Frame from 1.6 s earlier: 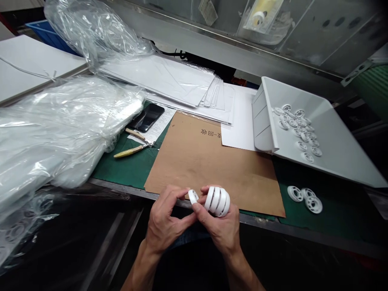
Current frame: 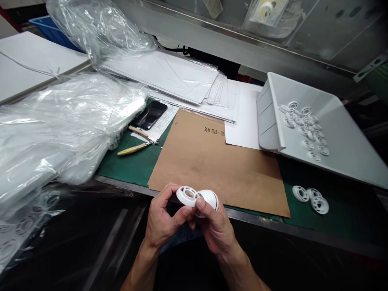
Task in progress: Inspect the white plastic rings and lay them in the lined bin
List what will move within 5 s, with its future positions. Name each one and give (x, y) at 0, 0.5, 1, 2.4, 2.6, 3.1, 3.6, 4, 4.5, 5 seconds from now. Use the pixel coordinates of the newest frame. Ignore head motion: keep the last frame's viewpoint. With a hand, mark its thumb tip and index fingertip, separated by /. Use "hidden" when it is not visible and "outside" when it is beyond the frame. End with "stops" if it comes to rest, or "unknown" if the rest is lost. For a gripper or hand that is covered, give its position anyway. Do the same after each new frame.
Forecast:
white plastic ring: (188, 196) (186, 198) (187, 204) (190, 203) (191, 201) (193, 203) (187, 200) (187, 201) (188, 203) (193, 203)
stack of white plastic rings: (208, 202) (213, 204) (217, 203) (220, 198) (218, 200) (214, 195) (212, 197) (213, 197) (219, 201) (217, 194)
left hand: (193, 207)/(188, 197) (185, 211)/(190, 193) (189, 221)/(183, 190) (188, 207)/(186, 195) (188, 207)/(190, 196) (190, 208)/(193, 198) (186, 208)/(185, 194) (186, 208)/(185, 194) (188, 209)/(186, 195) (189, 211)/(193, 200)
right hand: (196, 200)/(190, 205) (198, 210)/(195, 205) (196, 214)/(199, 207) (199, 199)/(200, 193) (192, 207)/(198, 196) (191, 201)/(194, 198) (188, 213)/(192, 201) (193, 206)/(195, 204) (203, 202)/(204, 195) (191, 207)/(200, 201)

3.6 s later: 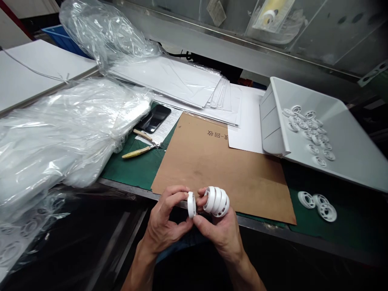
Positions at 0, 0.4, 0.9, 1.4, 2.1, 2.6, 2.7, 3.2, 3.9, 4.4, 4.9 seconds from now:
white plastic ring: (192, 205) (192, 206) (193, 208) (198, 208) (191, 209) (180, 209) (182, 207) (184, 210) (182, 207) (190, 209) (187, 205)
stack of white plastic rings: (216, 201) (218, 202) (224, 206) (222, 199) (237, 198) (215, 208) (215, 208) (217, 213) (213, 213) (225, 211) (216, 213)
left hand: (190, 212)/(189, 198) (190, 213)/(189, 198) (192, 213)/(191, 199) (193, 215)/(198, 204) (192, 218)/(188, 199) (186, 231)/(176, 194) (188, 229)/(178, 194) (188, 231)/(182, 197) (183, 230)/(185, 199) (199, 223)/(192, 206) (196, 214)/(183, 203)
right hand: (193, 218)/(196, 205) (198, 211)/(199, 209) (208, 207)/(209, 200) (196, 212)/(204, 206) (217, 192)/(218, 194) (194, 212)/(191, 207) (192, 214)/(189, 211) (192, 221)/(188, 220) (190, 219)/(187, 217) (201, 211)/(200, 203) (194, 217)/(195, 209)

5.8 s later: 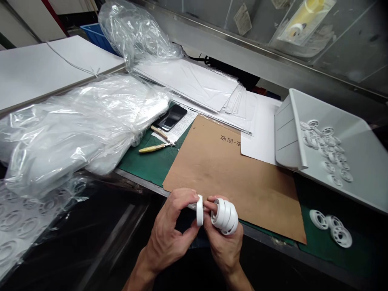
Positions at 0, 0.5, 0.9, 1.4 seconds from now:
white plastic ring: (199, 210) (192, 211) (189, 204) (188, 205)
left hand: (195, 216)/(200, 201) (191, 218)/(189, 203) (189, 210)/(185, 194) (187, 210)/(185, 195)
right hand: (204, 214)/(203, 206) (200, 213)/(200, 205) (200, 214)/(197, 208) (198, 213)/(195, 209)

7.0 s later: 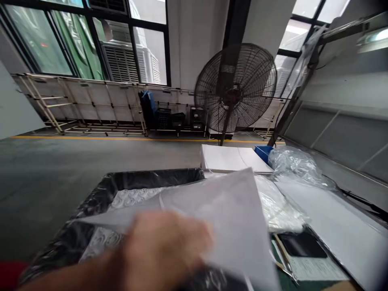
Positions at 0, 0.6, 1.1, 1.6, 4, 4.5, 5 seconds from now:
stack of white plastic rings: hidden hidden (226, 206) (205, 188) (187, 230) (186, 224) (185, 219)
white sheet in clear plastic sleeve: hidden (213, 241) (170, 218) (153, 213) (148, 223) (152, 218) (156, 213)

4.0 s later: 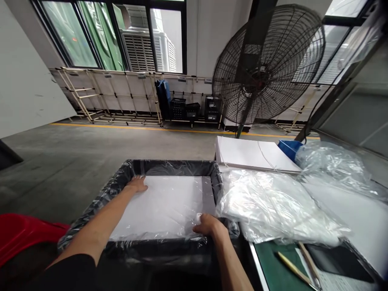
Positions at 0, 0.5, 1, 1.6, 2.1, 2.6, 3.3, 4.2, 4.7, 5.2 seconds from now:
stack of white plastic rings: (199, 219) (198, 214) (197, 209) outside outside outside outside outside outside outside
white sheet in clear plastic sleeve: (162, 207) (166, 203) (169, 199) stops
white plastic ring: hidden hidden hidden (245, 280) outside outside outside outside outside (222, 208)
left hand: (148, 186)/(146, 180) (138, 215)/(135, 214) (142, 220)/(138, 222) (236, 285)/(247, 264) outside outside outside/(269, 290) outside outside (224, 219)/(221, 202)

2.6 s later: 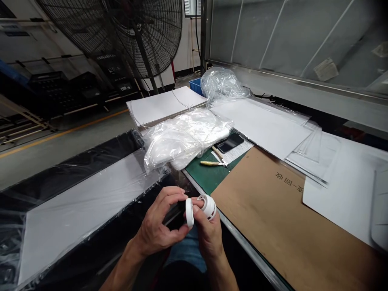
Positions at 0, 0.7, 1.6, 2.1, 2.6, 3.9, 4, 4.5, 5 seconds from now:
stack of white plastic rings: (207, 207) (207, 208) (217, 210) (217, 208) (221, 209) (215, 205) (217, 206) (211, 209) (225, 208)
white plastic ring: (189, 213) (183, 201) (189, 205) (187, 205) (140, 174) hidden hidden hidden hidden
left hand: (185, 216)/(188, 200) (187, 209)/(182, 198) (191, 216)/(191, 198) (184, 207)/(184, 196) (145, 180)/(137, 169) (144, 154)/(142, 150) (143, 154)/(140, 150) (166, 202)/(169, 181) (192, 209)/(198, 194)
right hand: (193, 206)/(188, 206) (192, 207)/(186, 214) (198, 211)/(195, 214) (197, 211)/(194, 208) (204, 210)/(203, 209) (200, 204)/(200, 207) (203, 204)/(202, 205) (194, 213)/(189, 209) (202, 210)/(203, 201)

